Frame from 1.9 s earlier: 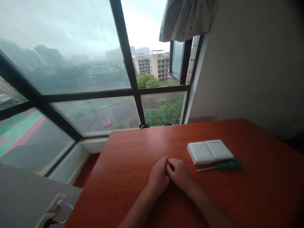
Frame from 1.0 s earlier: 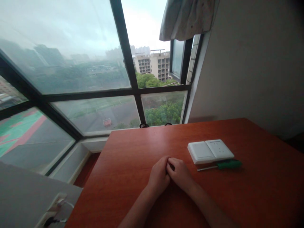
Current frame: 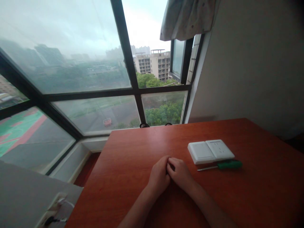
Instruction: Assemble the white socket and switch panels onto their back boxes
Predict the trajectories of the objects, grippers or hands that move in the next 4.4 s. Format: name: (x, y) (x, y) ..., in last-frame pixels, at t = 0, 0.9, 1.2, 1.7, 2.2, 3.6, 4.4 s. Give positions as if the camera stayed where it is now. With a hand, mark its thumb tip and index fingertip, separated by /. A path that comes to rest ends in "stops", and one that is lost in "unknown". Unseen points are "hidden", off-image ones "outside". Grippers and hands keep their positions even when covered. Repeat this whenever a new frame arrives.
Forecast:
green-handled screwdriver: (223, 166) (223, 166) (223, 166) (221, 169) (236, 161) (194, 159) (196, 204)
white socket panel with back box: (220, 150) (220, 150) (220, 150) (220, 150) (220, 150) (182, 160) (182, 159)
switch base in white back box: (200, 156) (200, 156) (200, 156) (200, 156) (200, 156) (164, 165) (163, 167)
white square switch frame: (201, 152) (201, 152) (201, 152) (201, 152) (201, 152) (164, 163) (163, 165)
left hand: (166, 173)/(173, 161) (166, 173)/(172, 160) (169, 169)/(173, 161) (170, 167)/(175, 164) (173, 170)/(177, 171) (161, 177)/(158, 153) (166, 178)/(163, 155)
right hand: (167, 164)/(167, 169) (168, 165)/(166, 169) (194, 161)/(191, 163) (227, 174)/(221, 165) (239, 168)/(234, 160) (191, 162)/(190, 158) (203, 214)/(195, 197)

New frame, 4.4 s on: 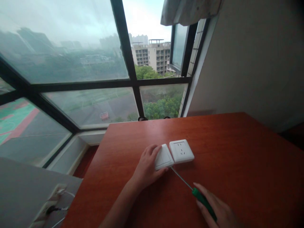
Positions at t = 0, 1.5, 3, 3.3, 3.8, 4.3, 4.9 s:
green-handled screwdriver: (196, 193) (188, 192) (202, 186) (203, 177) (200, 172) (189, 156) (199, 163)
switch base in white back box: (163, 159) (162, 160) (167, 164) (168, 164) (167, 167) (168, 167) (168, 169)
white square switch frame: (162, 157) (162, 158) (144, 154) stops
white switch rocker: hidden hidden (163, 164) (163, 165) (163, 167) (164, 167) (164, 171)
left hand: (165, 169)/(163, 147) (164, 167)/(161, 147) (156, 160)/(155, 147) (170, 178)/(168, 154) (169, 177)/(169, 156) (171, 177)/(171, 157) (171, 178)/(170, 159)
right hand: (200, 201)/(193, 186) (192, 198)/(185, 190) (207, 194)/(201, 182) (212, 187)/(205, 177) (212, 181)/(200, 174) (194, 153)/(200, 160) (202, 162)/(201, 169)

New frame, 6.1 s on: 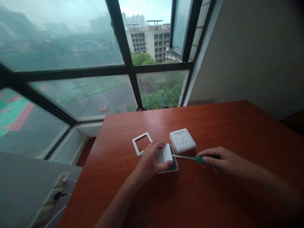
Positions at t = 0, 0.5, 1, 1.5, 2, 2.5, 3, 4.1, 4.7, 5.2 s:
green-handled screwdriver: (199, 160) (201, 160) (200, 156) (192, 156) (194, 158) (196, 163) (198, 164) (197, 151) (184, 146) (184, 145)
white switch rocker: (167, 153) (142, 143) (144, 147) stops
white switch rocker: (160, 156) (160, 158) (160, 158) (164, 158) (164, 159) (150, 144) (142, 141) stops
left hand: (170, 161)/(167, 147) (140, 149)/(143, 137) (163, 176)/(165, 147) (167, 168)/(168, 147) (167, 170)/(168, 148) (155, 149)/(150, 137) (145, 142)/(139, 138) (172, 174)/(170, 148) (170, 173)/(160, 146) (170, 172)/(162, 146)
right hand: (202, 159)/(196, 160) (205, 162)/(198, 159) (206, 159)/(197, 155) (200, 160)/(189, 159) (197, 156)/(193, 158) (201, 161)/(196, 162) (204, 164)/(198, 163) (201, 151)/(204, 148) (180, 139)/(191, 136) (181, 134)/(188, 135)

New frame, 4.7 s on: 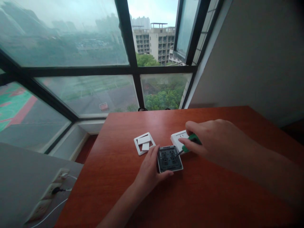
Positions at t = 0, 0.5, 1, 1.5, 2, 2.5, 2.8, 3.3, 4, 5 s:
green-handled screwdriver: (186, 147) (186, 145) (187, 145) (186, 144) (187, 144) (186, 144) (187, 140) (186, 144) stops
right hand: (182, 139)/(193, 137) (183, 135)/(190, 136) (188, 135)/(186, 132) (187, 136)/(189, 133) (192, 138)/(178, 126) (192, 140)/(181, 130) (188, 129)/(194, 129) (187, 138)/(179, 125) (188, 137)/(180, 129) (185, 138)/(183, 129)

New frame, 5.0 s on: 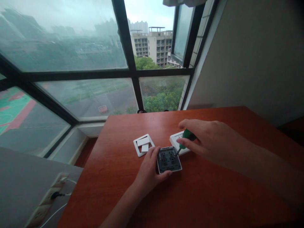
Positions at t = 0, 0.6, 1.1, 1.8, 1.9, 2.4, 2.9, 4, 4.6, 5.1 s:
green-handled screwdriver: (183, 144) (184, 145) (183, 145) (184, 146) (184, 146) (184, 146) (184, 145) (203, 151) (200, 152) (200, 151)
switch base in white back box: (169, 160) (169, 160) (169, 160) (169, 160) (169, 160) (169, 160) (169, 160) (174, 167) stops
left hand: (168, 172)/(162, 148) (169, 172)/(161, 147) (168, 172)/(161, 147) (168, 172)/(161, 148) (168, 172)/(161, 147) (168, 172)/(162, 147) (168, 172)/(161, 147) (175, 155)/(174, 157) stops
right hand: (183, 139)/(181, 130) (189, 142)/(179, 134) (189, 144)/(180, 134) (183, 137)/(186, 129) (185, 138)/(184, 131) (189, 141)/(186, 136) (188, 141)/(181, 129) (214, 150)/(211, 143) (208, 152)/(203, 149) (207, 152)/(200, 149)

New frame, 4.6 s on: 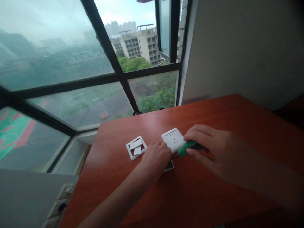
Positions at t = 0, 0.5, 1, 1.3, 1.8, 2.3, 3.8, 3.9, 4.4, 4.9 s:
green-handled screwdriver: (184, 150) (184, 150) (187, 151) (185, 148) (178, 149) (171, 152) (176, 149) (180, 145) (186, 153) (185, 154)
left hand: (167, 154)/(167, 155) (167, 155)/(167, 156) (167, 158)/(168, 157) (166, 159)/(167, 159) (163, 159)/(167, 161) (165, 157)/(169, 158) (166, 159)/(168, 159) (166, 159)/(169, 159) (166, 157)/(166, 156) (128, 160)/(127, 163)
right hand: (192, 149)/(186, 147) (191, 149)/(184, 147) (193, 149)/(188, 148) (193, 146)/(188, 140) (186, 147)/(180, 144) (175, 150)/(171, 151) (188, 149)/(174, 145) (193, 146)/(182, 141) (198, 156)/(188, 153) (198, 155)/(190, 148)

